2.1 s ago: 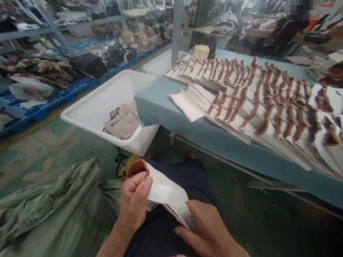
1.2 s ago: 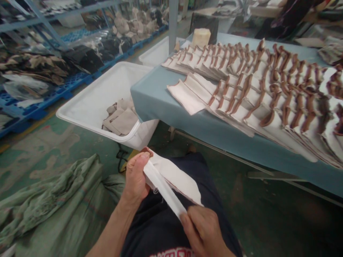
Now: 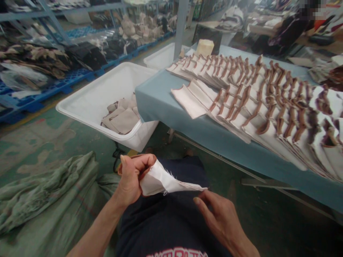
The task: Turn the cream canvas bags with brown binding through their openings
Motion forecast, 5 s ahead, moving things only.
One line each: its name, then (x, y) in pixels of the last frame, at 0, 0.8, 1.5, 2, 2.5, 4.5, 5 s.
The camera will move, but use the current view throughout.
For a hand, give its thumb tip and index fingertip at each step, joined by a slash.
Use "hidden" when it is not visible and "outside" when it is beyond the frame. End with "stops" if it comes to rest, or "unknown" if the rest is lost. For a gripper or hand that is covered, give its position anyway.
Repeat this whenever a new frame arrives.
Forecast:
cream canvas bag with brown binding: (163, 181) (168, 179) (168, 183) (162, 184) (164, 180) hidden (123, 103)
white fabric strip: (169, 182) (177, 192) (179, 196) (179, 199) (177, 194) hidden hidden
left hand: (122, 154)/(146, 175) (168, 183)/(151, 190) (169, 189)/(155, 198) (169, 181)/(167, 195) (166, 178)/(169, 184) unknown
right hand: (196, 196)/(201, 207) (188, 198)/(186, 206) (190, 202)/(189, 210) (185, 210)/(187, 206) (185, 208)/(183, 215) unknown

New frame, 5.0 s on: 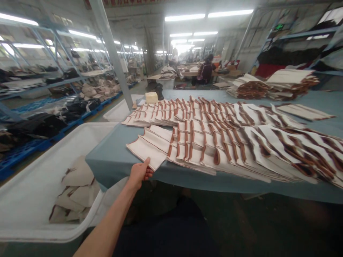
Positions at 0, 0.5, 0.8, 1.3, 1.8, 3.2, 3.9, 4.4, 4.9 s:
cream canvas bag with brown binding: (150, 148) (115, 204) outside outside outside outside outside outside outside
left hand: (154, 162)/(153, 168) (132, 212)/(123, 243) outside outside outside outside outside outside outside

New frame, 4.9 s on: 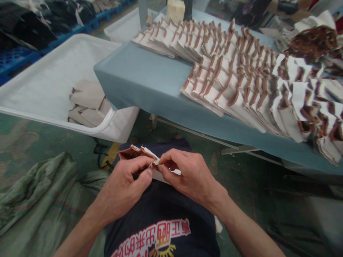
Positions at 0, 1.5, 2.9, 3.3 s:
cream canvas bag with brown binding: (153, 166) (152, 161) (161, 186) (161, 190)
left hand: (152, 168)/(160, 176) (155, 158)/(156, 173) (152, 176)/(146, 194) (153, 175)/(147, 194)
right hand: (160, 166)/(161, 168) (161, 172)/(169, 181) (155, 165)/(155, 175) (150, 165)/(156, 173)

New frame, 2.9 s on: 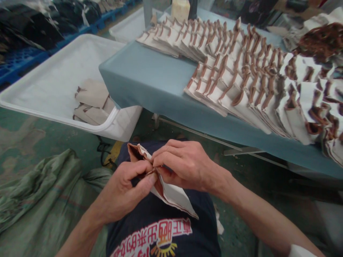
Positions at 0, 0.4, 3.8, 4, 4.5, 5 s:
cream canvas bag with brown binding: (163, 184) (163, 188) hidden hidden hidden (190, 138)
white fabric strip: hidden hidden (304, 94) (305, 92) (252, 85) (212, 109)
right hand: (158, 163)/(157, 173) (153, 163)/(158, 171) (278, 77)/(277, 86) (282, 76)/(276, 84) (257, 84)/(250, 94) (221, 98)/(203, 120)

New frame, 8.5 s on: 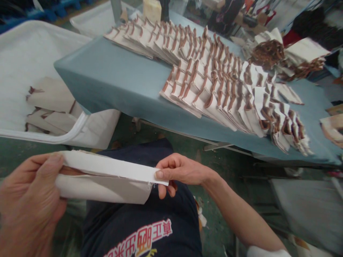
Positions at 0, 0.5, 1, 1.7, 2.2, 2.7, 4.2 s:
cream canvas bag with brown binding: (102, 184) (104, 186) (108, 188) (128, 159) (134, 165) (105, 190) (120, 187)
white fabric strip: (115, 168) (111, 167) (144, 160) (151, 171) (145, 176) (129, 178) (128, 184)
right hand: (154, 176)/(157, 186) (160, 164)/(165, 173) (157, 164)/(168, 176) (158, 175)/(160, 187) (138, 170)/(139, 172) (124, 170)/(133, 176) (122, 165)/(135, 172)

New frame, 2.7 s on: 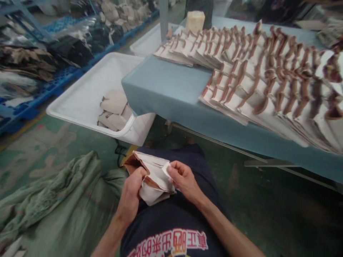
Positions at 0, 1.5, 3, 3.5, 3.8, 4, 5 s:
cream canvas bag with brown binding: (150, 178) (167, 178) (169, 179) (170, 182) (171, 183) (172, 183) (177, 186)
white fabric strip: (168, 173) (176, 177) (171, 176) (172, 179) (176, 184) (174, 181) (186, 213)
left hand: (144, 170)/(146, 186) (163, 161)/(175, 163) (164, 166)/(173, 171) (161, 169)/(171, 171) (164, 172)/(171, 177) (167, 170)/(167, 181) (169, 180)/(173, 182)
right hand: (167, 165)/(170, 173) (172, 159)/(180, 168) (167, 164)/(174, 172) (166, 166)/(175, 173) (169, 166)/(177, 174) (170, 162)/(178, 173) (181, 179)/(194, 180)

